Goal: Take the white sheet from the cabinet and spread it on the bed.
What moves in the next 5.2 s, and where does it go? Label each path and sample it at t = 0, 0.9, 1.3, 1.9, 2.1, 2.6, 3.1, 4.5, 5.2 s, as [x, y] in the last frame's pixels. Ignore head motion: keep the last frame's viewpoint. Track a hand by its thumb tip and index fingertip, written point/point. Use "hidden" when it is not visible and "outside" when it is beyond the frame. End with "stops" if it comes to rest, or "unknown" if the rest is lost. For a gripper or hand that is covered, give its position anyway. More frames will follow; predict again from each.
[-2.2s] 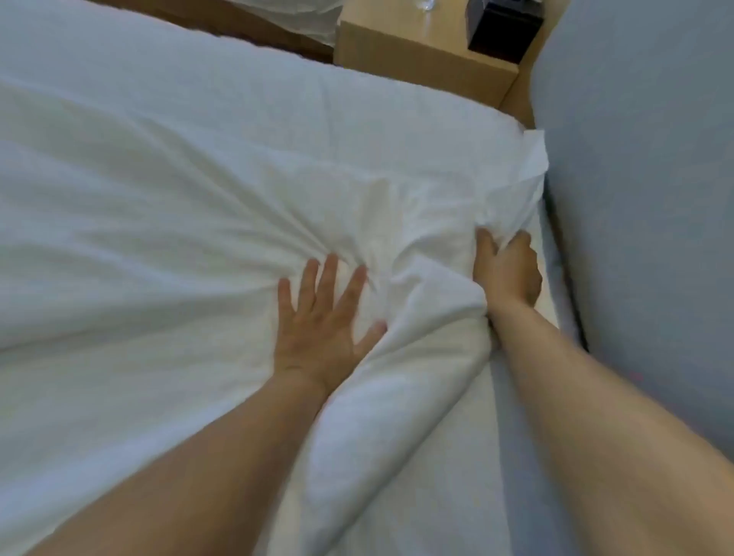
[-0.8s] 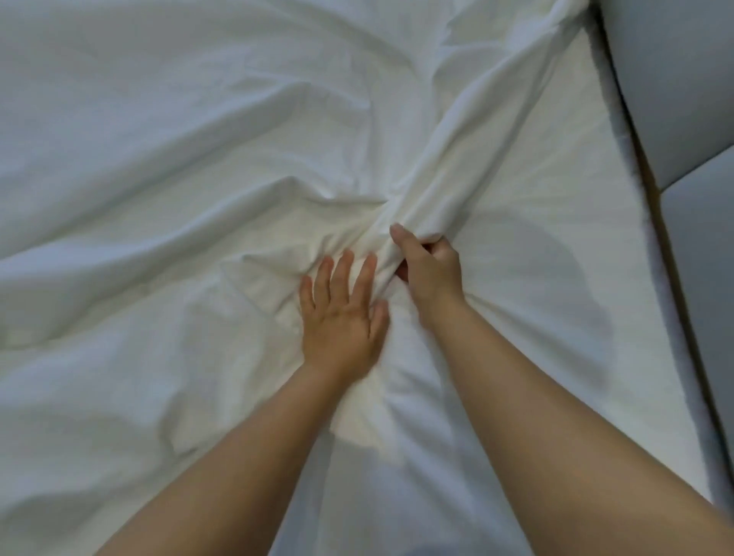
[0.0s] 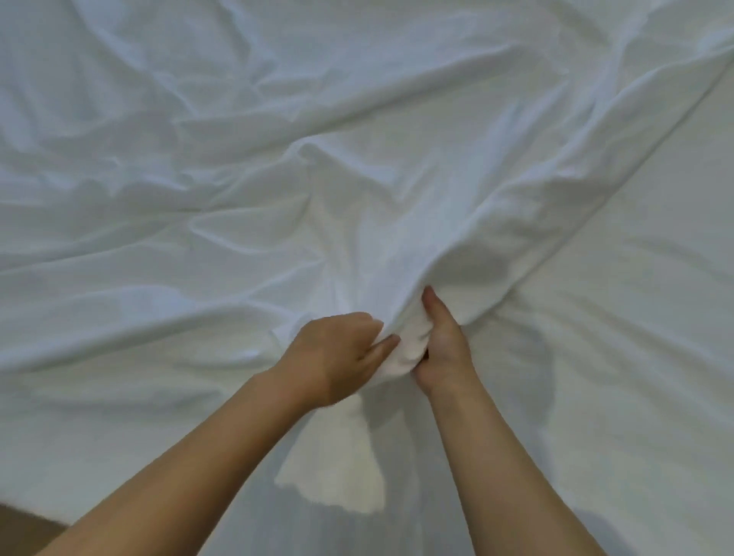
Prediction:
white sheet: [264, 172] [192, 266] [194, 280] [302, 349] [355, 430] outside outside outside outside
left hand: [395, 327]/[364, 346] [330, 444]/[319, 427] [391, 378]/[407, 398] outside outside outside outside outside outside
right hand: [417, 286]/[398, 290] [433, 376]/[404, 364] [349, 449]/[339, 427] outside outside outside outside outside outside

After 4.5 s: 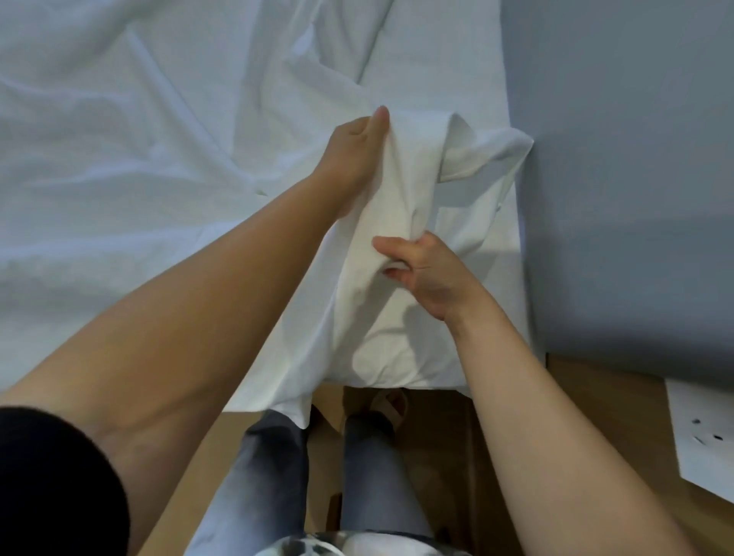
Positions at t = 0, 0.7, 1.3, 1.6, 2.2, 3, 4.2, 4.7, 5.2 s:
white sheet: [183, 161] [201, 177] [194, 146] [229, 163] [260, 180] [145, 149] [145, 149] [145, 149] outside
left hand: [383, 103]/[396, 131] [440, 216]/[419, 239] [384, 59]/[375, 105] [426, 160]/[421, 187] [450, 217]/[439, 209] [220, 259]/[218, 235] outside outside outside
right hand: [370, 240]/[372, 228] [441, 182]/[442, 168] [510, 134]/[496, 131] [515, 198]/[533, 208] [559, 213]/[545, 232] [278, 275]/[280, 240] outside outside outside

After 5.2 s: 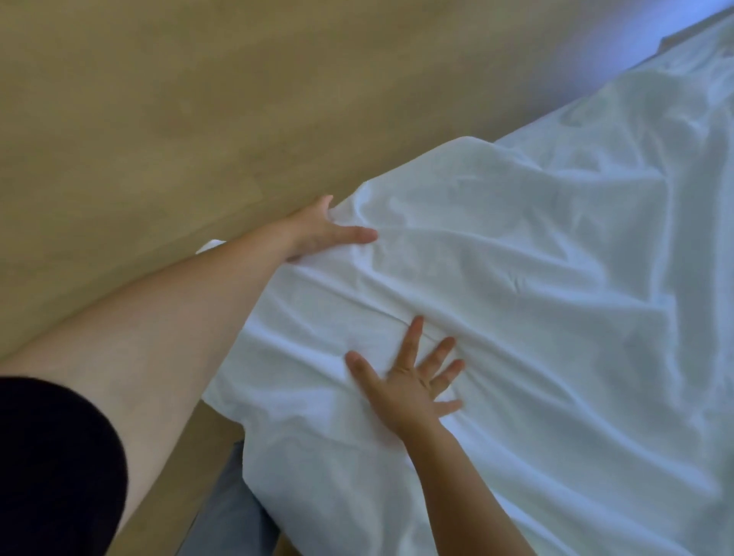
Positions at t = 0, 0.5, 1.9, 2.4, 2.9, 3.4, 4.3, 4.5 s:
white sheet: [562, 355] [580, 383] [620, 511] outside outside outside outside outside
left hand: [386, 232]/[339, 204] [385, 386]/[408, 352] outside outside outside outside outside outside
right hand: [348, 352]/[421, 314] [437, 279]/[454, 281] outside outside outside outside outside outside

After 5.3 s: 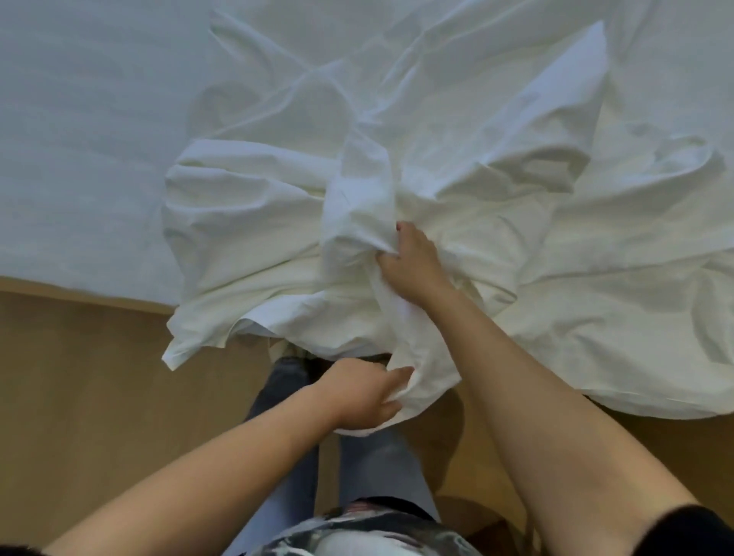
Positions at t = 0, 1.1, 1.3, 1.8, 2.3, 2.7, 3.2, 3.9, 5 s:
white sheet: [413, 161] [420, 82] [420, 82] [379, 26] outside outside outside outside [422, 93]
left hand: [404, 393]/[412, 356] [330, 15]/outside outside outside outside outside outside outside [231, 233]/[238, 221]
right hand: [383, 250]/[391, 236] outside outside outside outside outside outside [328, 1]/outside [269, 198]/[286, 197]

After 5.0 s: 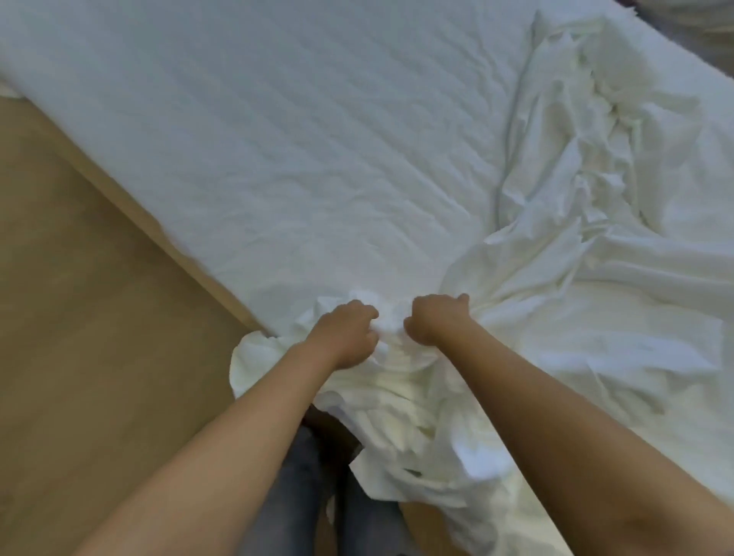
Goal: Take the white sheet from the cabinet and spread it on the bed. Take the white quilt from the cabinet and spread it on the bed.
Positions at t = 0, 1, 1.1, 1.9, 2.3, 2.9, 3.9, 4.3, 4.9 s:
left hand: [375, 324]/[377, 311] outside outside outside outside outside unknown
right hand: [413, 309]/[419, 311] outside outside outside outside outside unknown

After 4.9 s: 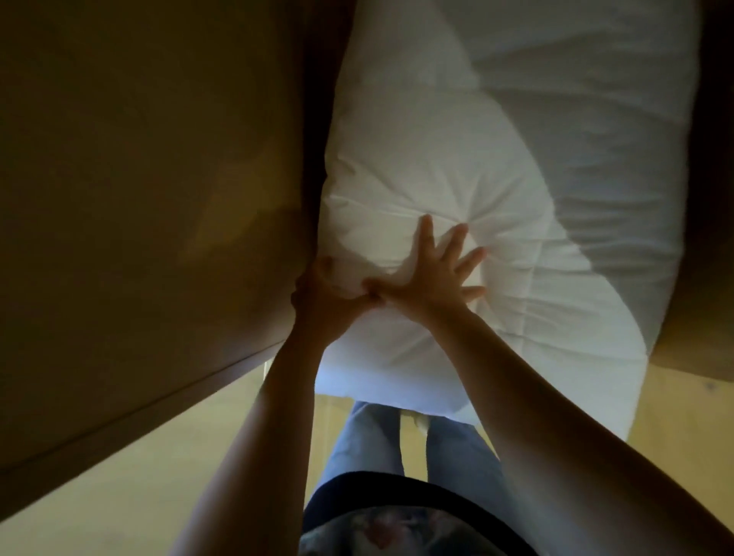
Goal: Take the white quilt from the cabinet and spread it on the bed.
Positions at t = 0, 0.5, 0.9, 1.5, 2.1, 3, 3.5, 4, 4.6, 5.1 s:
folded white quilt: [499, 212] [473, 226] [471, 238] [471, 247] [499, 250] [451, 429] outside outside outside outside
left hand: [386, 293]/[328, 254] [384, 283]/[326, 249] [365, 272]/[337, 253] [369, 269]/[345, 256] [474, 312]/[403, 272] [385, 410]/[363, 450] outside outside outside outside
right hand: [362, 282]/[428, 213] [387, 293]/[430, 232] [391, 288]/[430, 234] [399, 274]/[423, 240] [414, 217]/[555, 187] [513, 426]/[538, 440] outside outside outside outside

